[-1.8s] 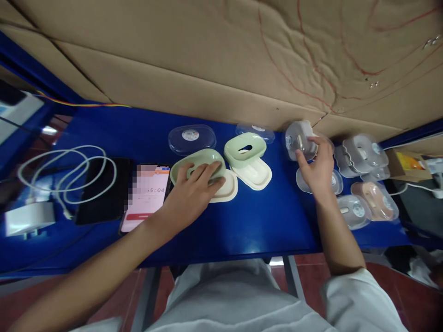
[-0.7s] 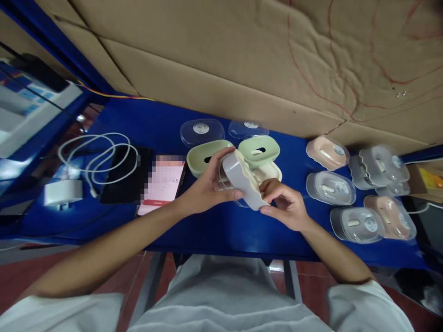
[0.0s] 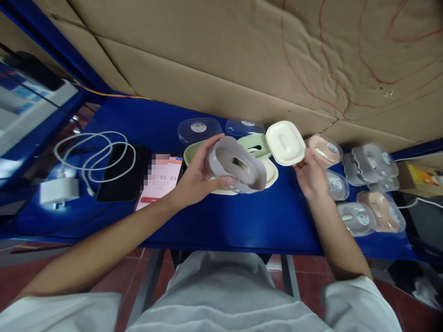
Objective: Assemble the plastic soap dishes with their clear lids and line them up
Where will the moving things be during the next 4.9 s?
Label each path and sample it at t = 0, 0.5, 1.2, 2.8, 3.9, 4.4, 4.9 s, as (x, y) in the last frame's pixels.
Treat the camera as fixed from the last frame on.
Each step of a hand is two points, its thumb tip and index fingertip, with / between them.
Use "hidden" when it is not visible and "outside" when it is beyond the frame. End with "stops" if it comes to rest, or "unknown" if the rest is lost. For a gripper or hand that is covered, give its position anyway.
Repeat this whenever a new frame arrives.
grey scalloped soap dish body: (237, 166) (231, 151) (251, 118) (251, 118) (251, 118) (251, 118) hidden
cream soap dish base: (285, 143) (294, 148) (282, 142) stops
clear plastic lid: (225, 175) (213, 154) (227, 143) (205, 134) stops
peach soap dish body: (325, 150) (325, 150) (311, 152) (313, 136) (295, 138) stops
clear plastic lid: (330, 148) (330, 148) (314, 151) hidden hidden hidden hidden
grey soap dish body: (336, 186) (336, 186) (336, 186) (336, 186) (254, 212) (249, 170) (244, 133)
cream soap dish base: hidden hidden hidden hidden (250, 196) (245, 174) (240, 153)
clear plastic lid: (337, 184) (337, 184) (337, 184) (337, 184) (296, 178) (268, 109) hidden
left hand: (236, 184)/(223, 137) (241, 177)/(227, 133) (229, 159)/(218, 124) (259, 237)/(258, 236) (262, 238)/(248, 175) unknown
right hand: (305, 151)/(301, 153) (293, 159)/(301, 145) (304, 159)/(318, 145) (305, 155)/(308, 142) (281, 236)/(293, 167) (248, 173)/(251, 120) (260, 154)/(251, 137)

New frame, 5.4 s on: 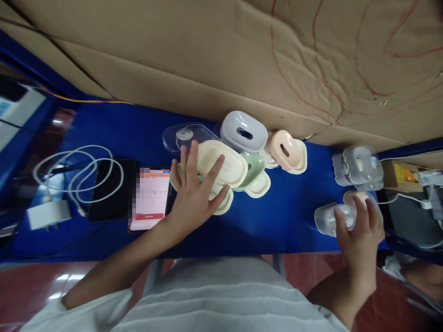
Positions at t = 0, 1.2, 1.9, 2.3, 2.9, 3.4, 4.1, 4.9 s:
cream soap dish base: (223, 163) (230, 176) stops
grey soap dish body: (334, 219) (265, 211) (291, 194) stops
cream soap dish base: hidden (274, 231) (267, 224) (280, 176) (294, 184) stops
clear plastic lid: (340, 218) (312, 202) (312, 202) (312, 202) (312, 202) (312, 202) (312, 202) hidden
peach soap dish body: (360, 202) (360, 202) (360, 202) (339, 211) (237, 208) (243, 173) (267, 195) (267, 195)
cream soap dish base: hidden hidden hidden hidden (240, 207) (214, 195) (209, 130) (198, 127)
clear plastic lid: (369, 211) (369, 211) (369, 211) (343, 210) (284, 186) (254, 137) stops
grey soap dish body: (362, 164) (362, 164) (362, 164) (362, 164) (362, 164) (362, 164) (359, 167) (235, 239)
clear plastic lid: (367, 163) (367, 163) (367, 163) (367, 163) (367, 163) (367, 163) (361, 165) (274, 200)
left hand: (226, 186)/(226, 158) (265, 231)/(269, 224) (264, 238)/(265, 235) (260, 193)/(280, 178) (249, 234)/(236, 188) (242, 219)/(229, 181) (200, 125)/(199, 119) (254, 287)/(216, 205)
right hand: (331, 211)/(350, 191) (267, 234)/(266, 219) (317, 193)/(331, 178) (336, 219)/(352, 210) (278, 208)/(280, 185) (262, 213)/(248, 183) (345, 169)/(368, 159) (277, 233)/(272, 198)

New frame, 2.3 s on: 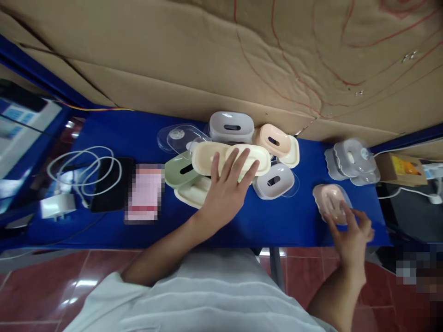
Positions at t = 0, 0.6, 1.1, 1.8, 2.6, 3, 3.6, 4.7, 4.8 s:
cream soap dish base: (249, 160) (274, 166) stops
peach soap dish body: (333, 204) (221, 198) (216, 159) (246, 179) stops
cream soap dish base: hidden (226, 198) (194, 182) (196, 128) (177, 130) stops
clear plastic lid: (336, 203) (268, 176) (240, 132) stops
grey soap dish body: (354, 157) (354, 157) (354, 157) (349, 159) (207, 217) (196, 218) (223, 203) (264, 151) (264, 151)
cream soap dish base: hidden hidden hidden hidden (215, 214) (205, 215) (208, 224) (240, 211) (241, 211)
clear plastic lid: (359, 155) (359, 155) (359, 155) (352, 157) (252, 187) (246, 159) (236, 170) stops
left hand: (243, 183)/(261, 168) (229, 220)/(224, 181) (217, 202)/(210, 171) (187, 123)/(189, 118) (223, 261)/(190, 187) (210, 252)/(178, 190) (223, 250)/(191, 193) (230, 225)/(233, 211) (238, 235)/(236, 212)
right hand: (330, 213)/(347, 203) (259, 196)/(261, 174) (234, 194)/(223, 169) (335, 161)/(358, 149) (250, 214)/(244, 181) (236, 192)/(229, 164) (240, 224)/(227, 211) (337, 166)/(367, 159) (335, 164)/(359, 165)

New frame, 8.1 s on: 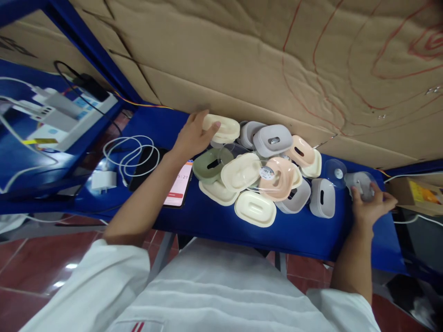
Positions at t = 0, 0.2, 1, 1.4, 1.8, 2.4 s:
cream soap dish base: (221, 127) (221, 127) (213, 123) stops
grey soap dish body: (361, 185) (358, 183) (243, 198) (234, 192) (263, 169) (300, 183)
cream soap dish base: hidden hidden (243, 195) (236, 191) (238, 196) (244, 169)
clear plastic lid: (363, 184) (361, 182) (279, 155) (256, 132) stops
left hand: (220, 128)/(210, 112) (218, 125)/(210, 112) (245, 228)/(219, 173) (236, 216)/(212, 170) (244, 217)/(224, 167) (214, 146)/(207, 122)
right hand: (357, 181)/(369, 187) (353, 180)/(365, 181) (267, 170)/(264, 151) (264, 183)/(254, 156) (281, 186)/(272, 170) (253, 185)/(250, 166)

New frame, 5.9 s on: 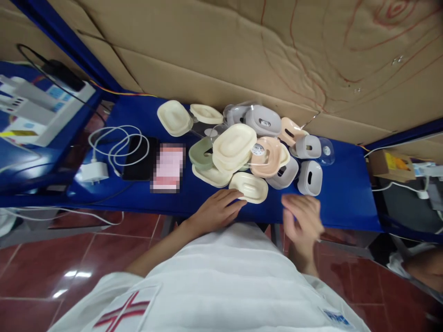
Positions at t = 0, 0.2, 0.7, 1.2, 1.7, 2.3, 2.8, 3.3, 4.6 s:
cream soap dish base: hidden hidden hidden hidden (226, 170) (214, 186) (209, 190) (210, 176) (230, 172)
grey soap dish body: (284, 172) (286, 171) (283, 188) (258, 197) (258, 191) (256, 185) (255, 186) (245, 196) (240, 207)
cream soap dish base: (249, 187) (249, 189) (246, 196) (239, 197) (240, 199) (240, 199) (240, 199) hidden (240, 206)
clear plastic lid: (255, 150) (255, 150) (255, 150) (255, 150) (255, 150) (266, 172) (262, 186) (262, 186) (272, 196)
cream soap dish base: (234, 146) (234, 146) (234, 146) (234, 146) (234, 146) (164, 148) stops
left hand: (239, 207)/(247, 203) (239, 207)/(246, 201) (237, 208)/(238, 206) (233, 207)/(241, 193) (220, 185)/(217, 169) (181, 153)/(179, 145) (212, 214)/(225, 208) (208, 197)/(223, 193) (227, 218)/(230, 207)

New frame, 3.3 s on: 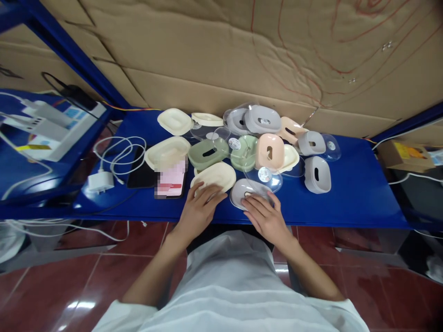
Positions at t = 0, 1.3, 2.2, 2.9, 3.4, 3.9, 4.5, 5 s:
cream soap dish base: (214, 179) (234, 172) (234, 172) (234, 172) (247, 196) (247, 203) (247, 200) (248, 198)
grey soap dish body: (251, 196) (246, 208) (244, 207) (365, 186) (352, 185) stops
peach soap dish body: (269, 153) (269, 153) (269, 153) (269, 153) (269, 153) (264, 176) (246, 199) (248, 198)
clear plastic lid: (265, 178) (280, 191) (246, 206) (368, 185) (356, 183) stops
left hand: (212, 200)/(228, 195) (234, 221)/(236, 209) (237, 224)/(239, 199) (228, 203)/(230, 185) (233, 209)/(237, 205) (234, 213)/(240, 199) (235, 211)/(237, 209) (224, 165)/(232, 150)
right hand: (247, 213)/(239, 202) (283, 210)/(291, 196) (253, 225)/(251, 214) (337, 199)/(378, 194) (305, 184)/(316, 170) (271, 201)/(268, 188) (254, 220)/(247, 207) (252, 219)/(254, 198)

